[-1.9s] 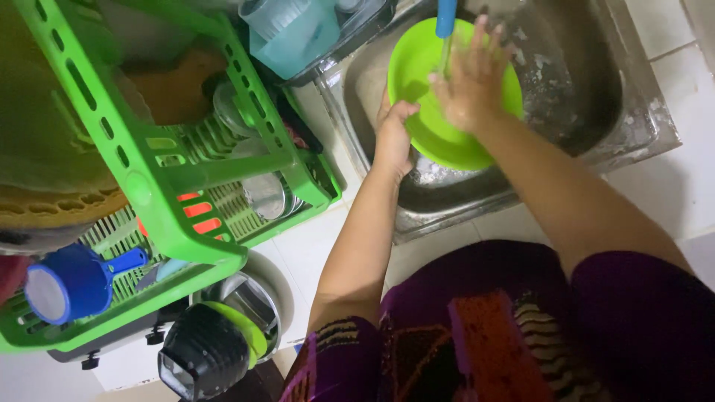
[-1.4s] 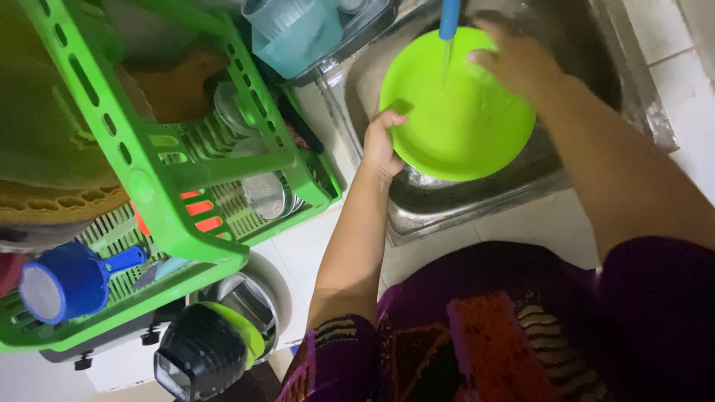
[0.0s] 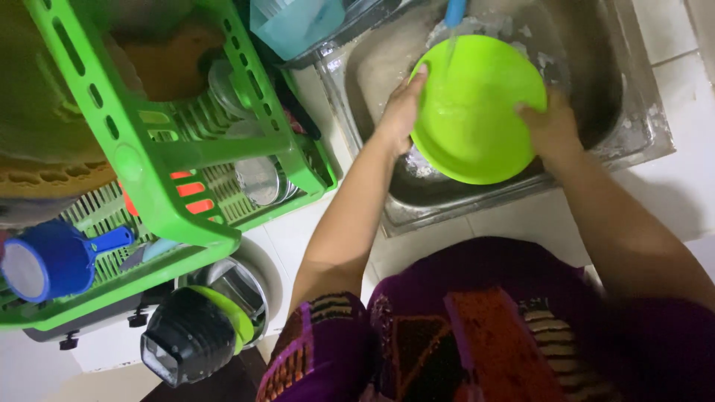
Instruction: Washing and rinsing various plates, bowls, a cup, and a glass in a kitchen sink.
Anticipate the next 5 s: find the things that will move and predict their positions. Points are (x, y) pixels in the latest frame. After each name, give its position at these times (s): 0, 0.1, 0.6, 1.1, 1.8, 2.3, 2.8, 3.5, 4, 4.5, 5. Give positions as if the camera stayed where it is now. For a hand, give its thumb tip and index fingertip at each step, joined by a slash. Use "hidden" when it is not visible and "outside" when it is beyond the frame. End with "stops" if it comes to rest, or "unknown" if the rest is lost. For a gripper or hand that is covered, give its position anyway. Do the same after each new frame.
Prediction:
lime green plastic plate: (478, 109) (474, 108) (464, 84) (474, 98) (471, 101) (456, 80) (469, 80) (483, 97) (473, 101) (456, 89) (492, 62)
left hand: (422, 67)/(432, 72) (415, 69)/(431, 69) (383, 69)/(415, 67) (391, 77)/(420, 75) (386, 81)/(415, 79) (389, 80)/(407, 71) (391, 83)/(413, 77) (396, 75)/(431, 73) (449, 60)/(425, 43) (452, 39)/(443, 7) (468, 102)/(457, 55)
right hand: (519, 107)/(528, 90) (498, 93)/(531, 51) (418, 146)/(406, 109) (434, 94)/(449, 43) (421, 89)/(405, 52) (445, 131)/(458, 100) (475, 72)/(496, 15) (505, 173)/(460, 153) (506, 75)/(500, 84) (506, 55)/(496, 57) (573, 54)/(540, 40)

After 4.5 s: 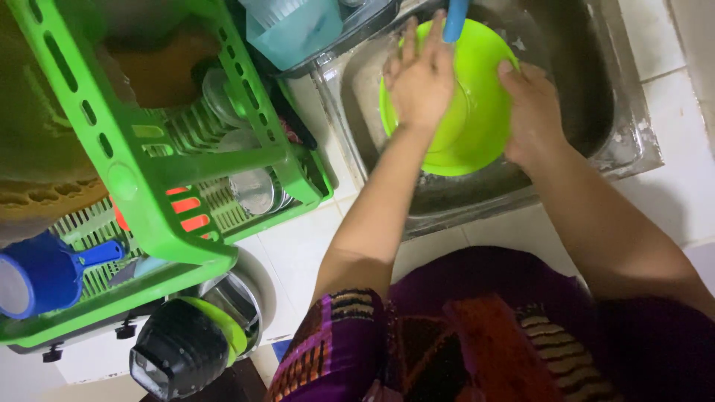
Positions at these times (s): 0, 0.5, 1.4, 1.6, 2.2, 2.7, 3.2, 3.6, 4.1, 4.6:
lime green plastic plate: (452, 97) (488, 70) (445, 92) (457, 97) (459, 88) (484, 102) (466, 98) (475, 97) (457, 89) (479, 101)
left hand: (448, 47)/(439, 14) (465, 110)/(455, 64) (387, 82)/(401, 69) (391, 77)/(414, 73) (381, 84)/(399, 76) (410, 63)/(458, 80) (411, 97)/(418, 73) (400, 85)/(417, 75) (381, 83)/(406, 76) (394, 89)/(427, 79)
right hand: (504, 65)/(493, 67) (568, 64)/(535, 49) (430, 77)/(421, 46) (444, 38)/(439, 18) (511, 62)/(540, 26) (525, 91)/(522, 83) (470, 91)/(494, 37) (424, 60)/(432, 10) (491, 115)/(484, 69) (415, 111)/(408, 68)

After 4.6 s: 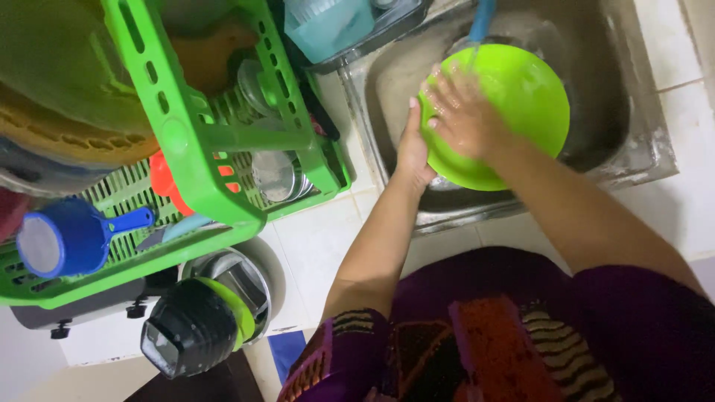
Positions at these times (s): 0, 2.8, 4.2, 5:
translucent green plastic mug: hidden outside (471, 110) (462, 89)
right hand: (431, 124)/(426, 83) outside outside (459, 95)/(460, 76)

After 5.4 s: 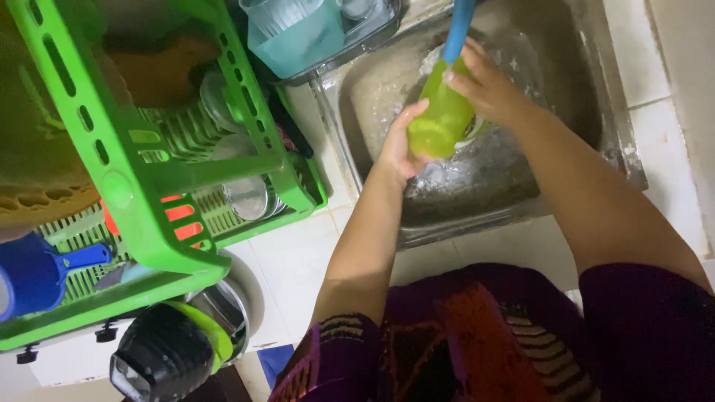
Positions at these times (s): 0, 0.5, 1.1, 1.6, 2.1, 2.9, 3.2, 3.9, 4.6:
translucent green plastic mug: (444, 112) (444, 109) (415, 92) (432, 80) (455, 82) (452, 95) (435, 85) (438, 82) (445, 108)
left hand: (426, 102)/(442, 103) (450, 150)/(412, 79) (376, 69)/(406, 65) (392, 66)/(417, 61) (386, 106)/(390, 100) (474, 114)/(428, 56) (414, 67)/(419, 60) (410, 69)/(437, 67) (449, 146)/(428, 74)
right hand: (450, 71)/(439, 52) (425, 105)/(447, 101) (423, 131)/(421, 117) (419, 133)/(410, 115) (438, 121)/(439, 105) (427, 59)/(443, 58) (411, 83)/(406, 75) (457, 83)/(455, 53) (425, 96)/(440, 92)

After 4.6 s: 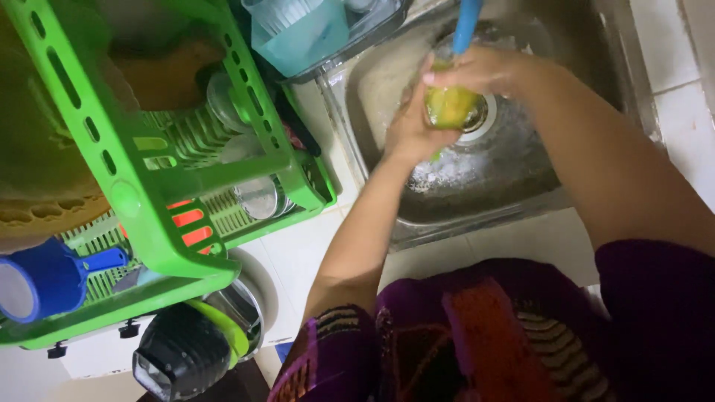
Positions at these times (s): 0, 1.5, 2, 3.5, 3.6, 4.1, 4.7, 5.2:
translucent green plastic mug: (450, 100) (449, 84) (448, 94) (436, 101) (435, 106) (444, 117) (457, 92) (421, 92)
left hand: (455, 140)/(431, 66) (413, 61)/(419, 58) (417, 70)/(441, 73) (398, 88)/(439, 82) (400, 89)/(441, 87) (461, 127)/(427, 74) (409, 77)/(422, 73) (378, 77)/(401, 80)
right hand: (430, 88)/(445, 84) (428, 76)/(422, 75) (445, 120)/(443, 109) (467, 71)/(466, 51) (468, 68)/(458, 60) (442, 89)/(459, 85) (476, 54)/(467, 66) (429, 132)/(428, 121)

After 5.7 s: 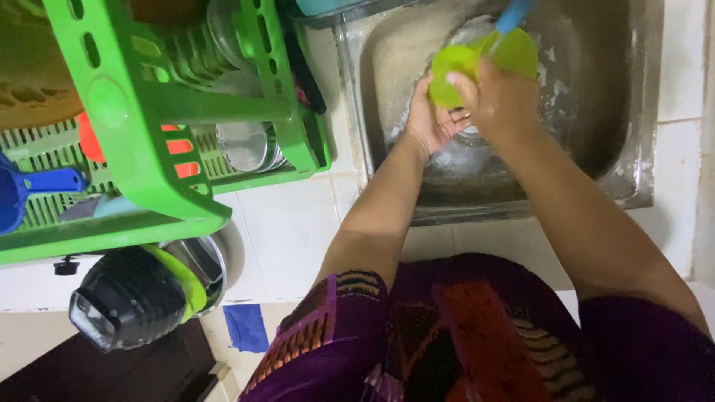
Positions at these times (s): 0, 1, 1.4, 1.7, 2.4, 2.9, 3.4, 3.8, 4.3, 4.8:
translucent green plastic mug: (483, 69) (464, 97) (457, 77) (454, 96) (226, 152) (160, 79) hidden hidden hidden hidden
left hand: (431, 70)/(466, 75) (449, 99)/(419, 65) (465, 105)/(426, 42) (447, 123)/(409, 71) (223, 167)/(187, 166) (125, 92)/(114, 102) (90, 79)/(83, 94) (175, 114)/(148, 132) (435, 160)/(437, 141) (483, 145)/(490, 126)
right hand: (457, 72)/(483, 75) (501, 118)/(495, 119) (498, 127)/(496, 120) (502, 117)/(501, 114) (497, 98)/(494, 97) (496, 91)/(491, 91) (492, 85)/(487, 89) (499, 24)/(491, 28) outside outside

